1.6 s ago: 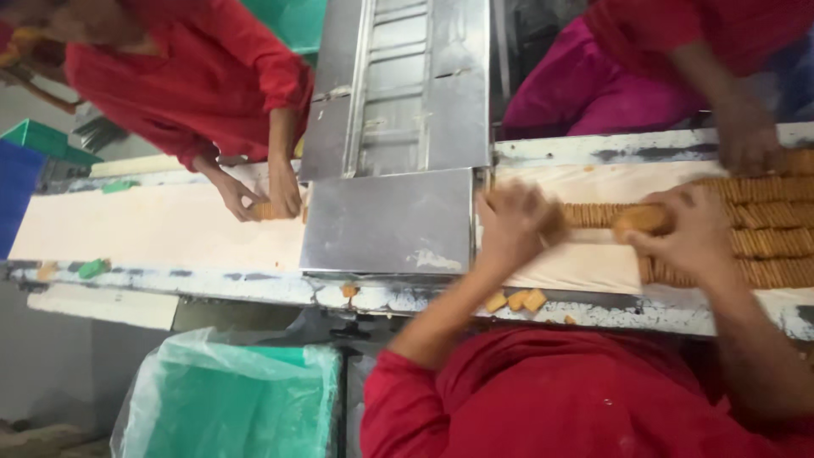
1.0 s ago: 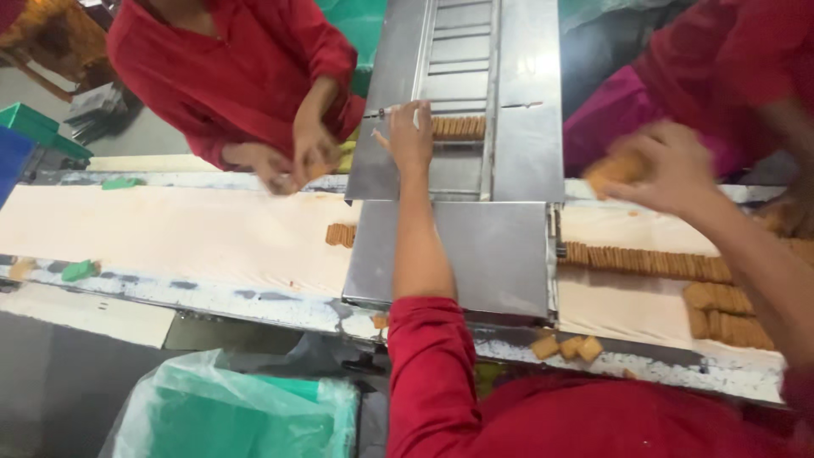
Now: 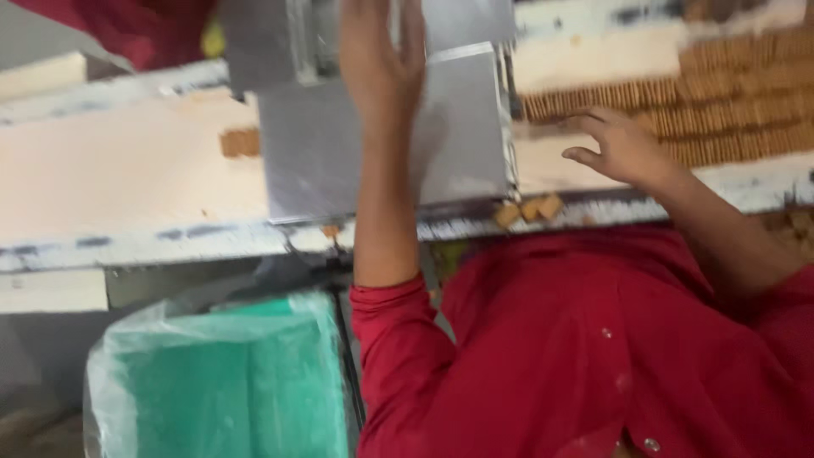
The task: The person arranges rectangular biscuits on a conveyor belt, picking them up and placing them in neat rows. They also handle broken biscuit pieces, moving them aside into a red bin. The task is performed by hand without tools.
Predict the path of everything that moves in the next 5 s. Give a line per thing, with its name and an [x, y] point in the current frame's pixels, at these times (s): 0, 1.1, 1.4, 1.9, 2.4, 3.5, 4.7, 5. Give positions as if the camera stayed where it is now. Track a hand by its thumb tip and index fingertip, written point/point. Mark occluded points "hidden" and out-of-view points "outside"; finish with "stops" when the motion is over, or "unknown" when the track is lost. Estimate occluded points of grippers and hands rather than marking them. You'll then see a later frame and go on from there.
few loose biscuits: [529, 210] [561, 132] [549, 136] [549, 136] [549, 136] hidden hidden hidden
stack of golden biscuits: hidden [666, 149] [661, 160] [622, 169] [590, 165] [358, 18] outside outside
stack of golden biscuits: hidden [738, 141] [785, 143] [731, 161] [707, 163] [661, 103] outside outside
left hand: [416, 26]/[407, 10] [617, 183]/[609, 145] [640, 181]/[645, 142] [599, 187]/[597, 151] [630, 173]/[590, 149] [392, 11]/outside outside [620, 172]/[616, 113]
right hand: [565, 155]/[565, 128] [719, 147]/[734, 103] [793, 161]/[811, 125] [744, 158]/[742, 143] [638, 180]/[666, 146] [649, 125]/[670, 79] [657, 94]/[689, 51] [715, 129]/[729, 91]

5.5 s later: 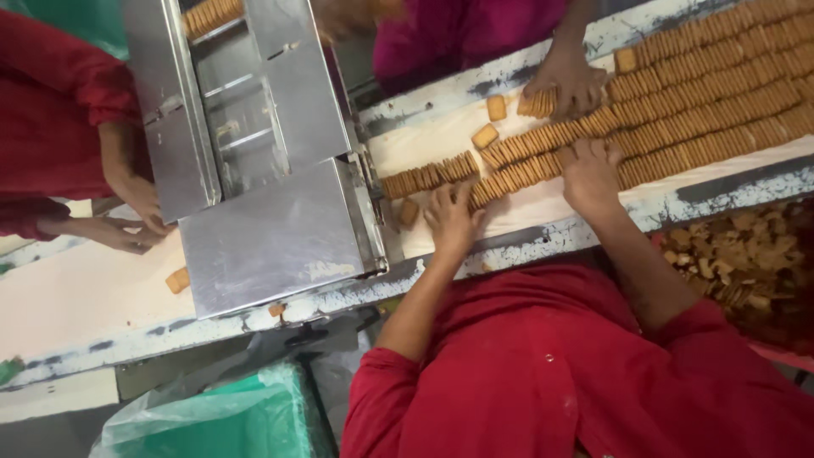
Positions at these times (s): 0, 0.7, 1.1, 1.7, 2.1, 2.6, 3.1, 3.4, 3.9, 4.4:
stack of golden biscuits: [477, 192] [429, 216] [430, 213] [436, 184] [244, 136] outside stops
stack of golden biscuits: [537, 170] [493, 201] [500, 187] [509, 161] [501, 150] [186, 138] [124, 118] stops
left hand: [482, 214]/[466, 184] [465, 216]/[438, 194] [464, 208]/[437, 193] [441, 178]/[431, 140] [252, 125]/[231, 125] [143, 128]/[138, 128] [145, 127]/[140, 128] [154, 124]/[148, 124] [191, 135]/[185, 133] [487, 254]/[484, 211]
right hand: [565, 169]/[558, 154] [478, 217]/[480, 183] [473, 207]/[489, 177] [497, 183]/[505, 139] [499, 174]/[506, 128] [221, 148]/[220, 105] [224, 111]/[223, 59] [260, 160]/[247, 114] [469, 215]/[461, 177] [698, 137]/[702, 102]

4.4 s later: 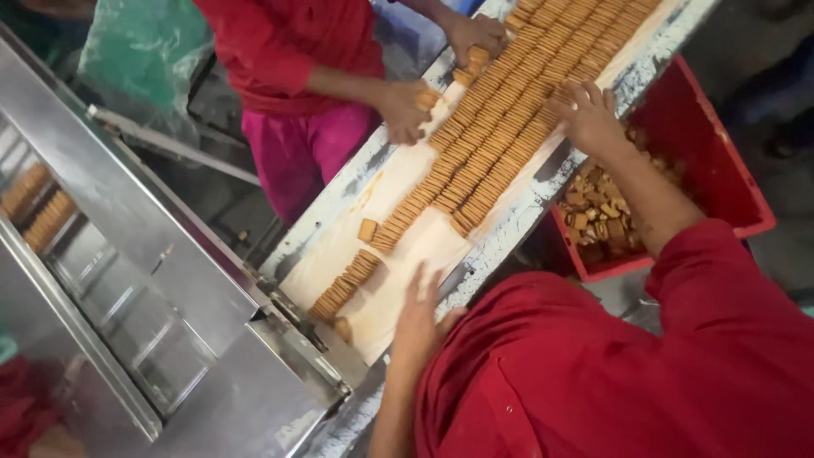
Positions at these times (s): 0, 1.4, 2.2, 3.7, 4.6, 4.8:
stack of golden biscuits: [483, 201] [424, 282] [413, 287] [91, 247] stops
stack of golden biscuits: [541, 127] [493, 237] [510, 208] [288, 265] [122, 278] [122, 278]
small bunch of flat biscuits: hidden [460, 259] [475, 252] [475, 252] hidden hidden
left hand: [451, 313]/[426, 277] [454, 267]/[419, 270] [446, 262]/[418, 258] [97, 352]/[111, 332] [123, 335]/[105, 334] [204, 316]/[175, 309]
right hand: [564, 129]/[549, 104] [474, 261]/[473, 228] [506, 227]/[503, 194] [303, 283]/[287, 250] [314, 332]/[288, 306] [432, 286]/[426, 274]

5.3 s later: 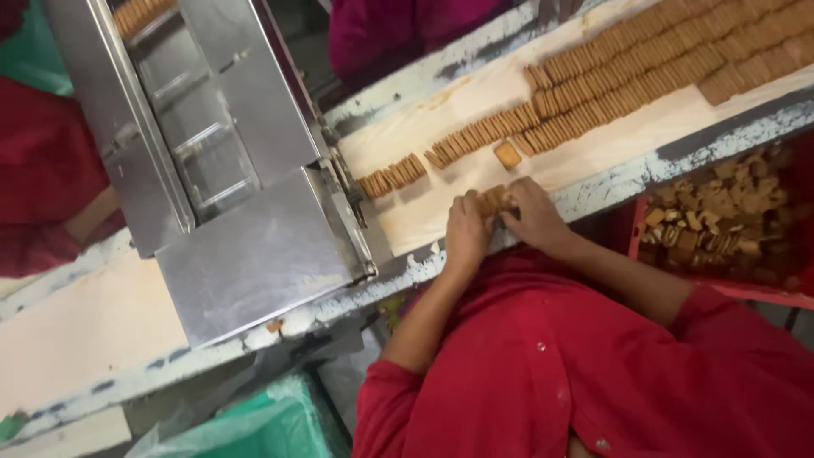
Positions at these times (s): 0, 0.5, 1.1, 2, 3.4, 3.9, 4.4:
stack of golden biscuits: [560, 130] [560, 130] [533, 158] [445, 208] [429, 216] [184, 200] [124, 27]
stack of golden biscuits: [623, 100] [623, 100] [616, 114] [541, 178] [545, 157] [546, 165] [280, 137]
thin stack of biscuits: hidden hidden hidden [493, 194] [439, 219] stops
left hand: [494, 217]/[477, 191] [479, 199]/[466, 179] [513, 194]/[496, 160] [487, 197]/[447, 184] [477, 229]/[451, 195] [225, 184]/[184, 180] [131, 178]/[137, 172]
right hand: [501, 214]/[508, 196] [490, 192]/[487, 178] [635, 116]/[633, 97] [503, 195]/[516, 163] [541, 182]/[551, 146] [537, 182]/[546, 144] [280, 171]/[276, 127]

